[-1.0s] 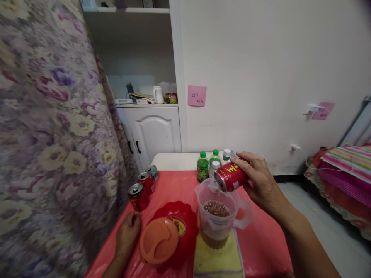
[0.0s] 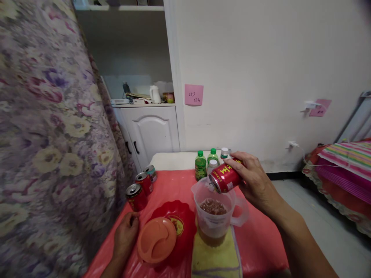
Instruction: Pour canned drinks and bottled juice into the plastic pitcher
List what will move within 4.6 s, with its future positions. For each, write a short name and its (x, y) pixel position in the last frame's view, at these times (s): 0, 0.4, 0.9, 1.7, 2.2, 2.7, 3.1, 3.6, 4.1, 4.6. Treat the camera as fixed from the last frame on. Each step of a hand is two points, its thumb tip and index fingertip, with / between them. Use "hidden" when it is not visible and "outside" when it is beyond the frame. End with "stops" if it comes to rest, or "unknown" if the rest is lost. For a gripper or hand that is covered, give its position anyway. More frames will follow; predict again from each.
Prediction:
red drink can with yellow lettering: (225, 177) (224, 178) (224, 177) (224, 178) (227, 171) (226, 166) (225, 165) (223, 167) (219, 171) (216, 178)
right hand: (238, 172)/(225, 162) (237, 173)/(223, 163) (237, 173)/(223, 162) (237, 172)/(222, 162) (239, 166)/(225, 155) (241, 159)/(224, 150) (242, 158)/(222, 149) (238, 160)/(218, 152) (231, 164)/(212, 157) (224, 172)/(208, 167)

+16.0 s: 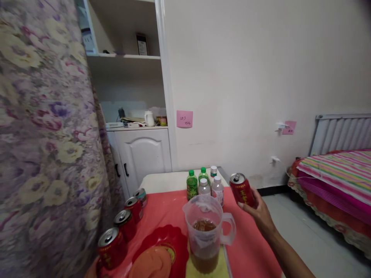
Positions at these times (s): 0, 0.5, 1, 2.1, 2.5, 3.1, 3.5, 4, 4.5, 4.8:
red drink can with yellow lettering: (242, 192) (235, 174) (229, 179) (223, 187) (222, 188) stops
right hand: (240, 200)/(244, 186) (234, 184)/(237, 165) (233, 188)/(232, 169) (233, 194)/(225, 176) (232, 193)/(224, 175) stops

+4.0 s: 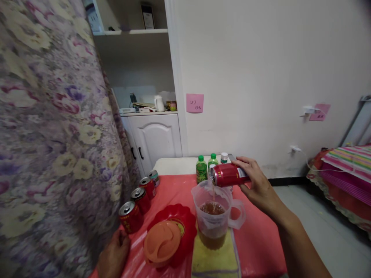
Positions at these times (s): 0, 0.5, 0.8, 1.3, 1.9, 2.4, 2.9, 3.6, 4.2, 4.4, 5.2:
left hand: (125, 234)/(126, 239) (126, 234)/(126, 239) (126, 234)/(126, 239) (126, 234)/(126, 239) (127, 233)/(126, 239) (127, 234)/(126, 239) (126, 233)/(126, 239) (126, 234)/(126, 239) (127, 240)/(127, 245) (136, 242)/(137, 248) (143, 244)/(144, 246)

